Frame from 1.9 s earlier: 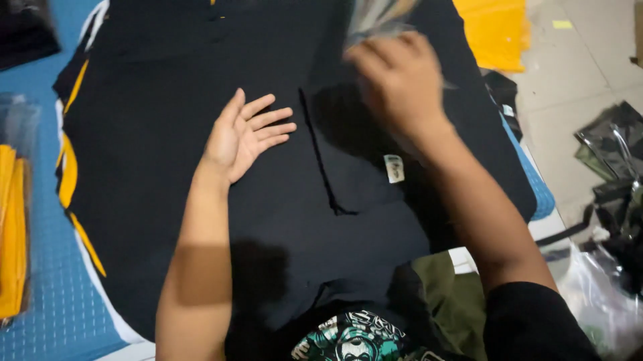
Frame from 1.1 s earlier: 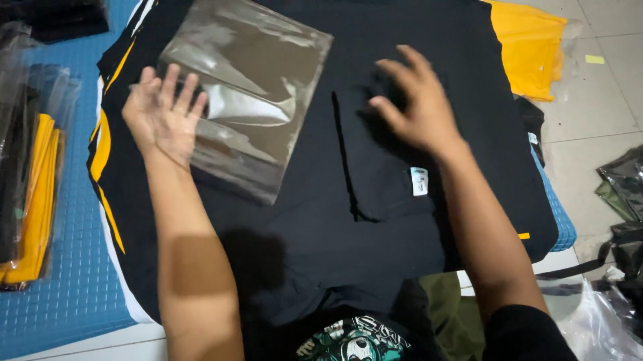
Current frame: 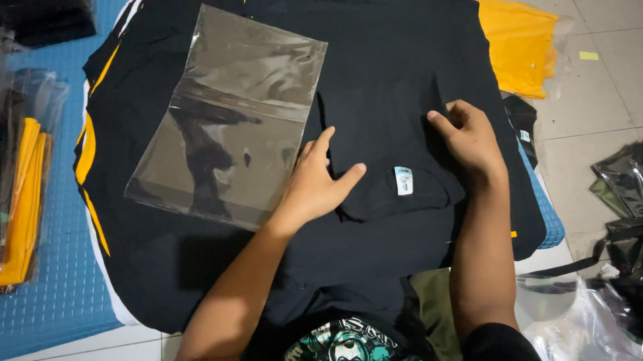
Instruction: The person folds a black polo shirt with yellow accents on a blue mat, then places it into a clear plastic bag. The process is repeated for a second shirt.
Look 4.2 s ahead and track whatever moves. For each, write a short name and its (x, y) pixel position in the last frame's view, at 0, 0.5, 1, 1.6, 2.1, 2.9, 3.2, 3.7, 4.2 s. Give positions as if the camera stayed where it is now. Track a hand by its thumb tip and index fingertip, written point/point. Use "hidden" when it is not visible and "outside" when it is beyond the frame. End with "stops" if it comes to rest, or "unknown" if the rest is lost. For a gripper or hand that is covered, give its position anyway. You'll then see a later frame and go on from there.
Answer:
clear plastic bag: (237, 120) (237, 120) (237, 120) (237, 120) (237, 120) (240, 122) (241, 80) (240, 61) (232, 49)
folded black shirt with white label: (388, 148) (393, 150) (366, 139) (321, 144) (304, 162) (350, 109) (366, 95) stops
left hand: (363, 170)/(330, 132) (360, 135)/(344, 124) (341, 128)/(315, 86) (319, 116)/(305, 79) (291, 84)/(291, 81) (216, 160)/(234, 133) (256, 126)/(240, 100) (296, 157)/(290, 124) (255, 116)/(262, 114)
right hand: (430, 114)/(437, 120) (435, 116)/(433, 94) (395, 109)/(403, 62) (321, 124)/(317, 73) (320, 147)/(302, 94) (356, 77)/(366, 55) (384, 70)/(390, 50) stops

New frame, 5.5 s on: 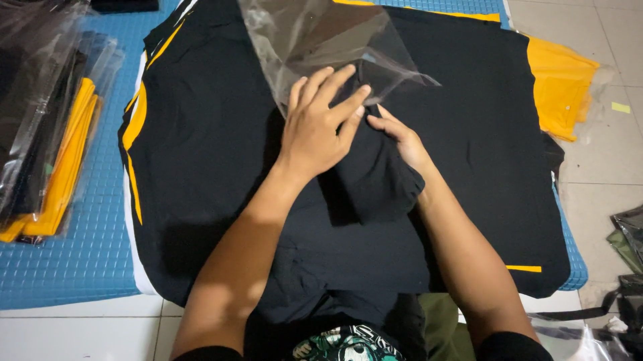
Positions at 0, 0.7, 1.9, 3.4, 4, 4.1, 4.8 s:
clear plastic bag: (327, 42) (349, 43) (371, 69) (426, 135) (417, 141) (418, 142) (402, 138)
folded black shirt with white label: (370, 150) (365, 134) (383, 113) (416, 111) (404, 132) (405, 134) (388, 140)
left hand: (359, 109)/(369, 90) (357, 116)/(307, 62) (380, 117)/(312, 92) (367, 110)/(364, 124) (359, 116)/(352, 126) (355, 114)/(348, 126) (339, 123)/(339, 137)
right hand: (371, 118)/(359, 96) (387, 115)/(387, 98) (415, 101)/(417, 81) (418, 74)/(428, 77) (395, 115)/(393, 86) (397, 113)/(397, 83) (395, 144)/(402, 101)

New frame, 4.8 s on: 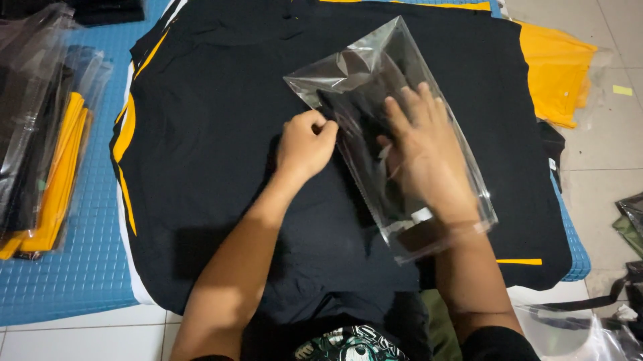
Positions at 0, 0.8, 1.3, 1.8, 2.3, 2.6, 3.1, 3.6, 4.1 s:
clear plastic bag: (390, 138) (382, 140) (381, 138) (381, 135) (376, 136) (379, 137) (380, 135) (382, 140) (382, 142)
folded black shirt with white label: (377, 140) (376, 150) (376, 149) (374, 143) (367, 131) (366, 124) (364, 114) (365, 115) (370, 116)
left hand: (328, 126)/(329, 140) (313, 110)/(300, 128) (448, 316)/(435, 297) (423, 272)/(410, 229) (422, 271)/(415, 223) (423, 270)/(415, 222) (422, 270)/(411, 228) (414, 316)/(430, 270) (340, 158)/(353, 149)
right hand: (384, 145)/(388, 101) (322, 145)/(333, 98) (322, 137)/(331, 87) (343, 176)/(363, 113) (332, 168)/(350, 104) (327, 153)/(345, 91) (334, 164)/(364, 96) (351, 189)/(392, 114) (420, 230)/(437, 216)

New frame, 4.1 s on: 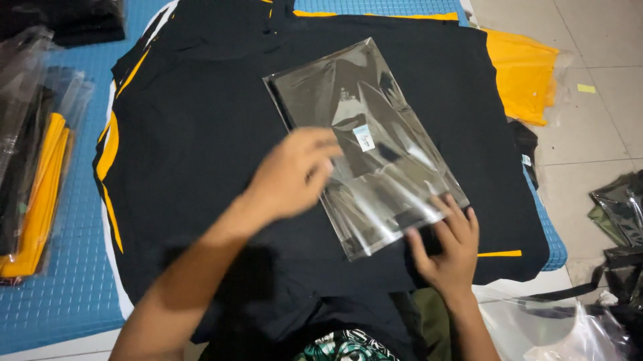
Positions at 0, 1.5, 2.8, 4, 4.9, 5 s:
clear plastic bag: (366, 147) (381, 175) (381, 182) (313, 191) outside outside
folded black shirt with white label: (352, 122) (353, 179) (350, 189) (284, 211) outside outside
left hand: (325, 164)/(337, 155) (329, 183)/(318, 144) (326, 187)/(312, 150) (232, 208)/(219, 197) outside outside
right hand: (407, 230)/(422, 216) (363, 196)/(383, 149) (376, 215)/(397, 186) (386, 190)/(387, 181) outside outside

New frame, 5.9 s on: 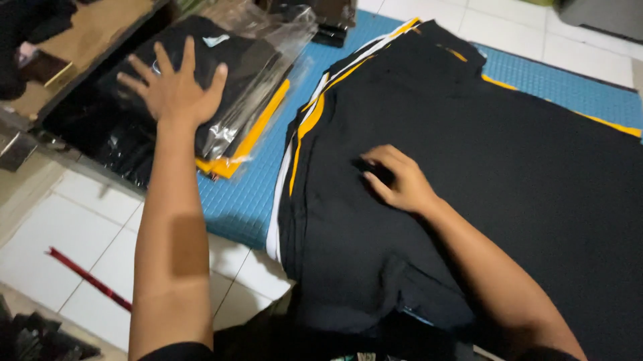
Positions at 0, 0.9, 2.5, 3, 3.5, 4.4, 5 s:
black short-sleeved shirt: (487, 191) (487, 191) (487, 201) (476, 193) (483, 188) (483, 171) (480, 161)
left hand: (223, 67)/(187, 37) (216, 66)/(183, 37) (316, 206)/(310, 207) (331, 258)/(313, 277) (330, 200)/(325, 215) (361, 115)/(342, 135) (365, 109)/(353, 117)
right hand: (366, 174)/(363, 159) (586, 290)/(608, 274) unknown

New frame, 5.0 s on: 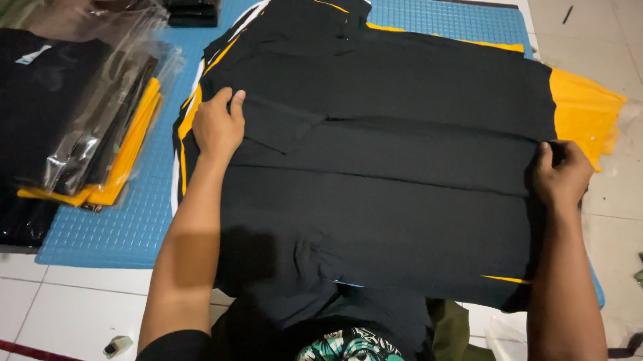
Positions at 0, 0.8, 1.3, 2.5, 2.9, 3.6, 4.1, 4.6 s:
black short-sleeved shirt: (382, 115) (382, 109) (378, 102) (378, 115) (381, 118) (372, 118) (361, 120) (366, 117)
left hand: (241, 92)/(235, 102) (244, 93)/(233, 80) (229, 127)/(215, 109) (193, 154)/(197, 132) (210, 150)/(212, 138) (489, 171)/(489, 163) (530, 179)/(547, 155) (542, 174)/(553, 137)
right hand: (546, 144)/(550, 145) (527, 133)/(546, 136) (545, 156)/(551, 154) (566, 183)/(584, 176) (571, 191)/(571, 180) (548, 181)/(556, 183) (552, 179)/(547, 181) (558, 173)/(551, 181)

